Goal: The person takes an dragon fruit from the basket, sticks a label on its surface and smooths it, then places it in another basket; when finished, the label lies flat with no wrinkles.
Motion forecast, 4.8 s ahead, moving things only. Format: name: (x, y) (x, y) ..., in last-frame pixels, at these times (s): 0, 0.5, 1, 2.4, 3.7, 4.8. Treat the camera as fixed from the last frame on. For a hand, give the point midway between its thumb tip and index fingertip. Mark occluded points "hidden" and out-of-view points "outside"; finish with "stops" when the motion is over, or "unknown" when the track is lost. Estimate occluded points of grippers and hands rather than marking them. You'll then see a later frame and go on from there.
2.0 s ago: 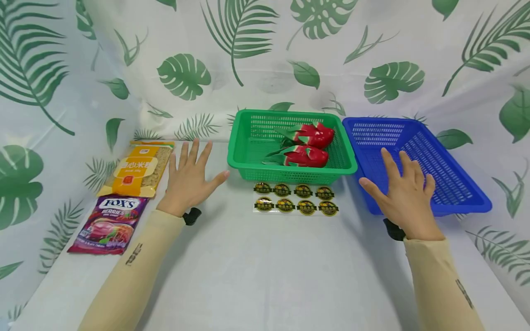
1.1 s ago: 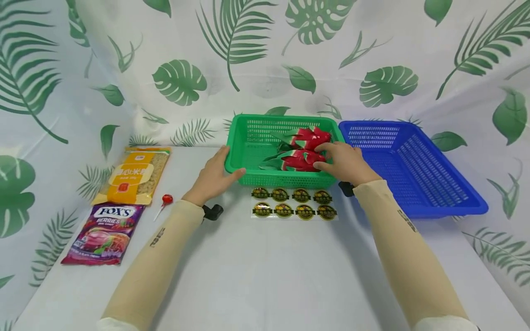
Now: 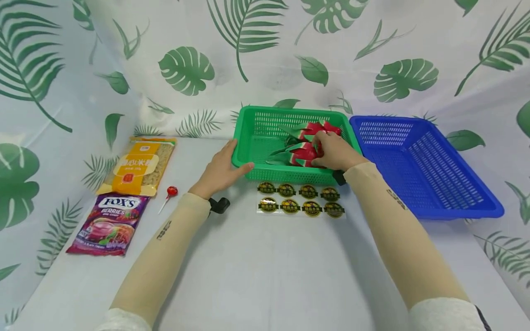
red dragon fruit: (308, 155) (307, 153) (304, 154) (312, 150) (297, 245) (299, 251)
right hand: (322, 154) (318, 152) (312, 156) (324, 152) (313, 243) (312, 241)

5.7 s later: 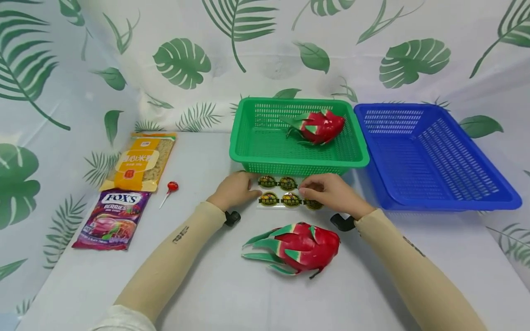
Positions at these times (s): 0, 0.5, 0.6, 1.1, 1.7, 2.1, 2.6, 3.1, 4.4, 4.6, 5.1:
round gold and black label: (267, 182) (268, 186) (270, 187) (271, 191) (272, 192) (276, 191) (283, 191) (289, 194) (323, 248) (324, 255) (324, 258)
left hand: (271, 184) (269, 190) (269, 190) (271, 192) (271, 192) (270, 190) (268, 188) (289, 187) (320, 245) (322, 252) (324, 257)
right hand: (308, 192) (290, 186) (288, 185) (285, 185) (286, 186) (290, 186) (296, 186) (304, 186) (341, 243) (341, 251) (343, 256)

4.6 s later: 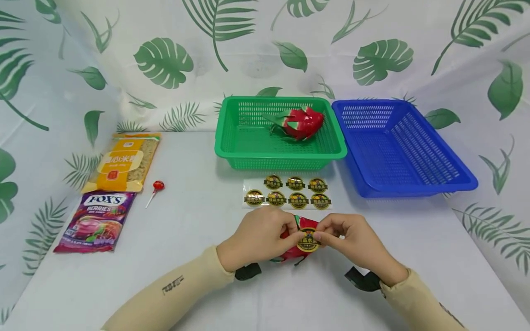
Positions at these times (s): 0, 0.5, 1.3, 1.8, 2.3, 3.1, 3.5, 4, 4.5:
left hand: (306, 238) (308, 242) (303, 239) (303, 241) (304, 247) (296, 245) (297, 240) (301, 235) (296, 232)
right hand: (323, 236) (325, 240) (327, 235) (330, 239) (329, 242) (327, 241) (329, 240) (382, 211) (424, 193)

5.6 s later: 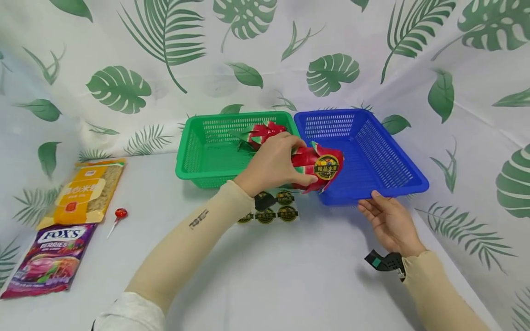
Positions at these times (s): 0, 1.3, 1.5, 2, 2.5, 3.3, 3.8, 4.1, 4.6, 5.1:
red dragon fruit: (311, 167) (364, 151) (361, 153) (355, 156) (352, 154) (347, 156) stops
round gold and black label: (326, 167) (381, 152) (373, 154) (371, 151) (370, 152) stops
left hand: (320, 164) (377, 150) (373, 154) (363, 156) (356, 167) (237, 184) (193, 175) (189, 169) (220, 176) (233, 173)
right hand: (379, 195) (380, 196) (379, 196) (379, 196) (365, 202) (315, 180) (285, 144) (274, 132) (270, 131) (271, 136)

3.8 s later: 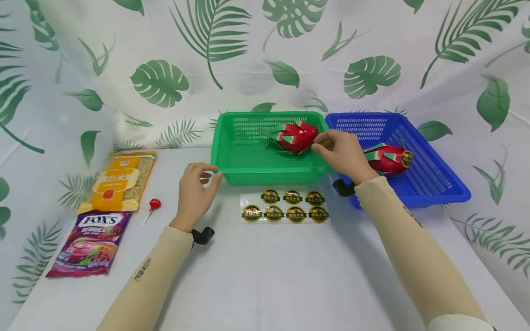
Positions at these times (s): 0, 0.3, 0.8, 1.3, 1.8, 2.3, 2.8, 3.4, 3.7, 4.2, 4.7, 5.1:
red dragon fruit: (296, 138) (296, 138) (292, 139) (292, 139) (293, 140) (296, 134) (301, 138) (306, 178) (306, 198) (296, 232) (300, 244) (295, 249)
left hand: (229, 172) (223, 166) (254, 173) (266, 172) stops
right hand: (323, 145) (310, 132) (302, 131) (302, 136) (303, 138) (306, 130) (314, 134) (318, 175) (316, 197) (307, 228) (312, 239) (301, 242)

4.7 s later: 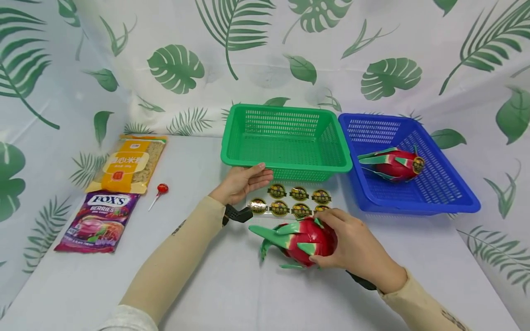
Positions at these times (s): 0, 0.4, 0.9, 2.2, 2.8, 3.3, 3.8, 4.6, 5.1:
round gold and black label: (277, 191) (277, 191) (277, 191) (282, 196) (287, 196) (292, 197) (301, 200) (319, 235) (325, 247)
left hand: (276, 167) (276, 167) (275, 181) (281, 191) (278, 189) (287, 187) (302, 202) (315, 236) (319, 246)
right hand: (320, 237) (310, 240) (309, 233) (292, 191) (297, 190) (302, 191) (308, 192) (335, 234) (340, 247)

